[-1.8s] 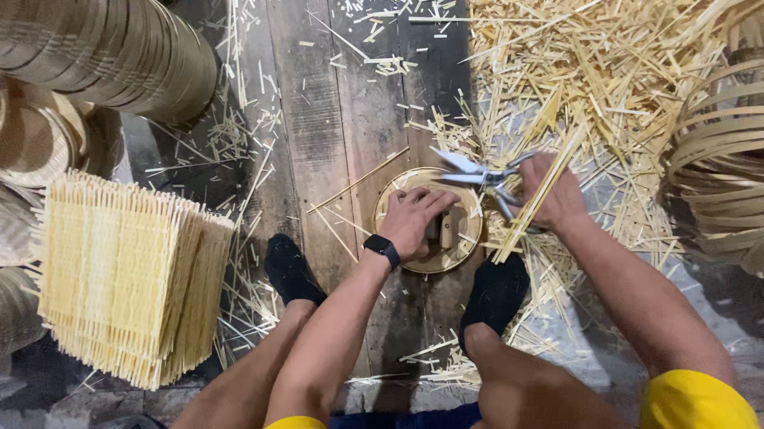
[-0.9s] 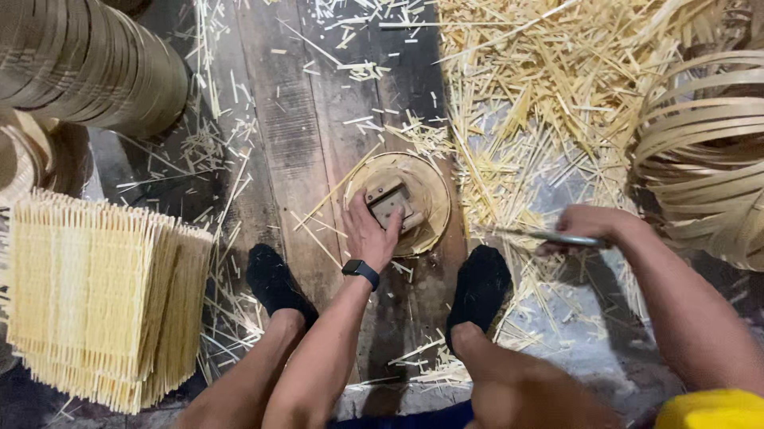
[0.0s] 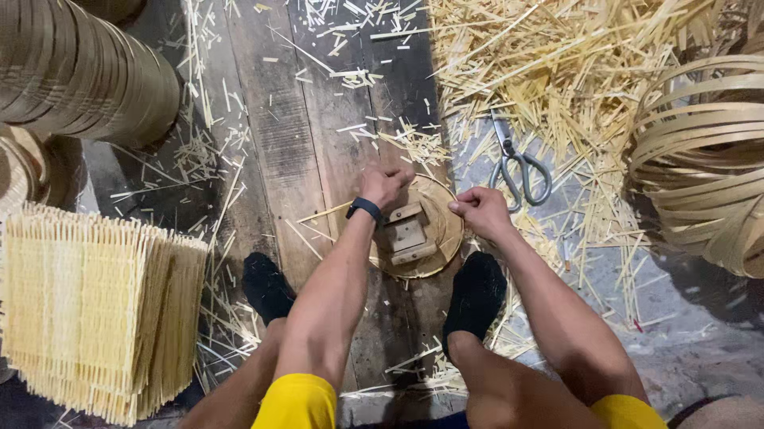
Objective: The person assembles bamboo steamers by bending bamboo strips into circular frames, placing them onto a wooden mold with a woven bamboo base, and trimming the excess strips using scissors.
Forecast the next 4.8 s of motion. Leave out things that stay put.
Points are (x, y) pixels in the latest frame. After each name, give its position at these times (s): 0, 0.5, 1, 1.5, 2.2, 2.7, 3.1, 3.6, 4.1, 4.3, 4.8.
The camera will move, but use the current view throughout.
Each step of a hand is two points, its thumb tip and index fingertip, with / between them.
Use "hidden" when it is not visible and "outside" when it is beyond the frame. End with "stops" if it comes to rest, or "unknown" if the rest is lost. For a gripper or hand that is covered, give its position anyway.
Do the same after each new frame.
round wooden mold: (413, 229) (407, 223) (412, 226) (410, 205) (408, 208) (426, 213) (422, 209) (480, 214) (465, 216) (431, 201) (390, 194)
round woven bamboo tray: (412, 226) (406, 225) (410, 230) (408, 211) (403, 211) (426, 203) (417, 195) (373, 231) outside outside hidden
square woven bamboo mat: (79, 304) (79, 304) (79, 304) (79, 304) (79, 304) (79, 304) (79, 304) (79, 304) (79, 304) (79, 304) (58, 311)
left hand: (410, 173)/(399, 170) (361, 185)/(358, 186) (365, 215)/(360, 212) (396, 242)/(400, 238) (383, 243)/(383, 238) (407, 216)/(396, 191) (391, 204)/(390, 188) (334, 226)/(333, 222) (373, 177)/(381, 191) (392, 200)/(394, 196) (176, 252)/(108, 246)
right hand: (450, 206)/(457, 204) (455, 221)/(461, 216) (459, 223)/(461, 223) (451, 222)/(450, 232) (460, 221)/(463, 213) (433, 226)/(415, 217) (425, 218)/(406, 214) (535, 223)/(482, 213) (516, 218)/(472, 211) (484, 199)/(446, 198) (439, 219)/(434, 224)

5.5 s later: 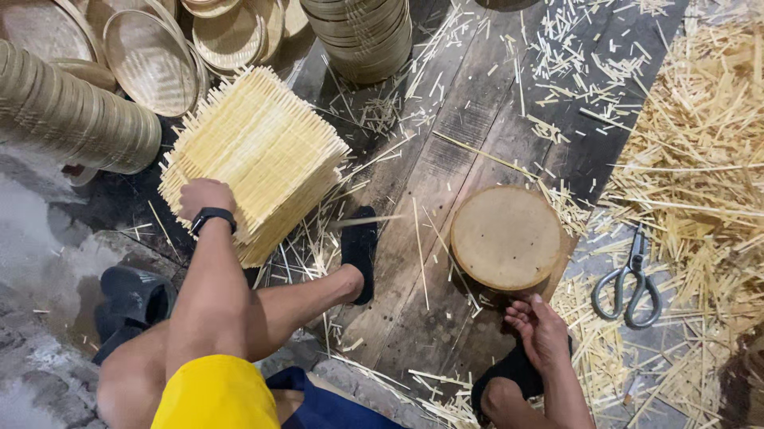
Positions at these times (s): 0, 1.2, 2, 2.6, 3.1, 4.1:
square woven bamboo mat: (253, 153) (511, 249) (527, 234) (529, 235) (527, 229) (522, 226)
left hand: (222, 185)/(210, 190) (459, 230)/(448, 215) (490, 284)/(529, 254) (492, 288)/(530, 250) (486, 282)/(522, 246) (484, 280)/(521, 243)
right hand: (538, 298)/(523, 297) (554, 278)/(557, 277) (562, 272)/(569, 277) outside outside outside

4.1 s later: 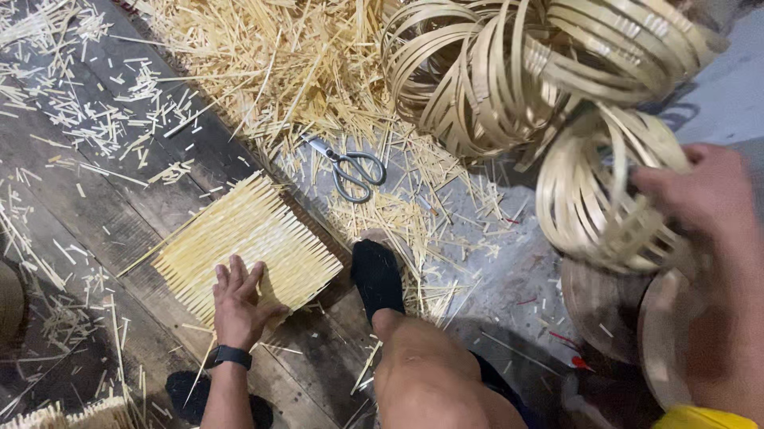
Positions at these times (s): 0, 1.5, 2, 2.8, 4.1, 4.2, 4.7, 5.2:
bamboo strip ring: hidden (706, 44) (301, 229) (293, 296) (254, 282) (257, 282) (234, 261) (252, 263)
bundle of bamboo rings: (612, 188) (709, 40) (625, 77) hidden hidden hidden hidden hidden
left hand: (286, 310)/(261, 264) (290, 310)/(263, 264) (205, 238)/(230, 220) (169, 269)/(219, 297) (162, 291)/(186, 296) (168, 290)/(189, 301) (169, 311)/(161, 294) (212, 301)/(203, 301)
right hand: (640, 179)/(660, 169) (680, 101)/(701, 106) (375, 294)/(380, 268) (219, 292)/(218, 289) (251, 197)/(276, 216) (250, 195)/(283, 210) (274, 213)/(271, 206) (285, 224)/(277, 210)

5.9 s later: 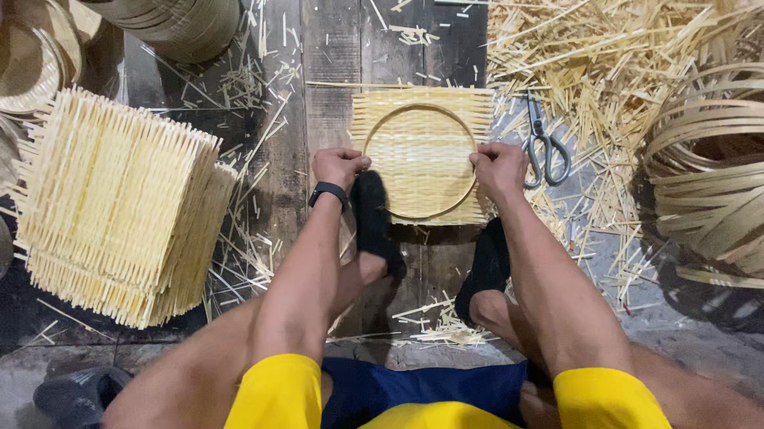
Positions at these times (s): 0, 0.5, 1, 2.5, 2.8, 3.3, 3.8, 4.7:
large metal scissors: (538, 135) (538, 135) (538, 135) (538, 135) (538, 135) (523, 162) (487, 191) (490, 165)
round wooden mold: hidden hidden hidden (439, 142) (416, 169) (417, 160) (418, 167) (417, 173)
square woven bamboo mat: (421, 156) (421, 156) (416, 150) (443, 118) (417, 168) (417, 163) (418, 171) (419, 177)
left hand: (366, 161)/(358, 157) (367, 161)/(361, 157) (411, 116)/(412, 104) (424, 135)/(424, 118) (415, 220)/(420, 203) (433, 173)/(390, 131) (432, 193)/(411, 133) (425, 199)/(411, 143)
right hand: (474, 156)/(479, 149) (474, 157)/(480, 152) (380, 222)/(384, 180) (595, 116)/(612, 129) (548, 186)/(560, 186) (515, 196)/(525, 188) (470, 195)/(477, 198) (476, 199)/(493, 212)

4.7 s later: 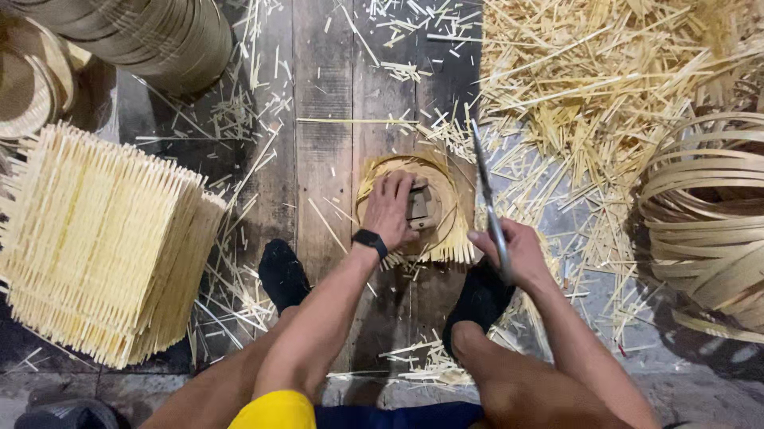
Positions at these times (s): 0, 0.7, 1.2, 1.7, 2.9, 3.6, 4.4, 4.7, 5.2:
large metal scissors: (489, 205) (483, 194) (472, 186) (474, 191) (487, 203) (476, 192) (502, 200) (536, 184) (540, 181)
round wooden mold: (414, 204) (421, 210) (423, 216) (418, 214) (411, 225) (408, 228) (409, 222) (412, 222) (407, 232)
square woven bamboo mat: (417, 207) (426, 212) (422, 219) (414, 216) (408, 222) (403, 224) (408, 218) (410, 219) (406, 225)
bamboo strip ring: (411, 206) (421, 209) (422, 216) (418, 214) (413, 225) (408, 228) (411, 222) (413, 221) (408, 228)
left hand: (422, 230)/(408, 172) (447, 231)/(415, 174) (428, 248)/(427, 180) (447, 217)/(418, 184) (379, 192)/(360, 172) (374, 204)/(361, 198) (388, 180)/(378, 172) (356, 180)/(332, 158) (369, 212)/(365, 201)
right hand: (473, 237)/(491, 250) (493, 209)/(519, 202) (490, 206)/(511, 194) (496, 206)/(508, 195) (488, 219)/(516, 205) (495, 211)/(510, 195) (510, 211)/(521, 214) (518, 218)/(548, 199) (486, 207)/(484, 202)

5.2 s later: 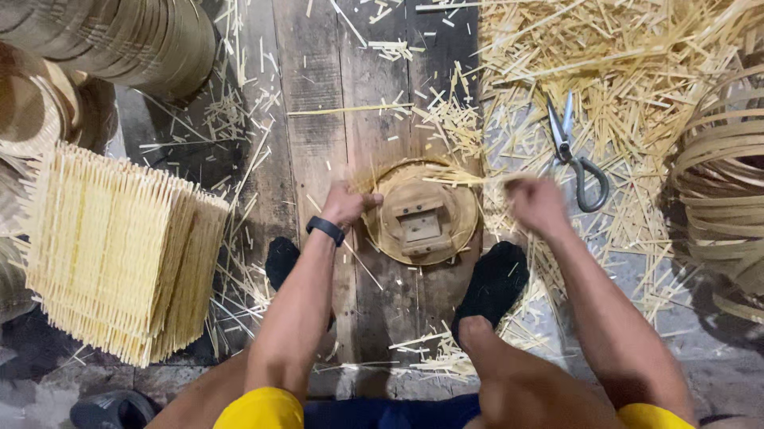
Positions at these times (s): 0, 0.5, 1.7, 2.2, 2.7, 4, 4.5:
large metal scissors: (566, 155) (566, 155) (563, 155) (531, 205) (509, 174) (495, 170) (499, 176)
round wooden mold: (421, 217) (441, 223) (422, 191) (424, 189) (425, 192) (424, 200) (423, 206)
square woven bamboo mat: (420, 210) (439, 211) (422, 188) (425, 187) (422, 189) (424, 197) (423, 205)
bamboo strip ring: (423, 212) (441, 217) (422, 191) (424, 189) (425, 192) (424, 200) (423, 206)
left hand: (382, 197)/(378, 186) (415, 192)/(408, 184) (442, 218)/(412, 155) (454, 217)/(424, 156) (445, 226)/(432, 164) (453, 210)/(427, 167) (446, 229)/(439, 181)
right hand: (505, 187)/(504, 181) (453, 192)/(468, 186) (549, 205)/(588, 180) (527, 222)/(559, 219) (522, 187)/(545, 179) (515, 185)/(537, 180) (515, 185)/(537, 172)

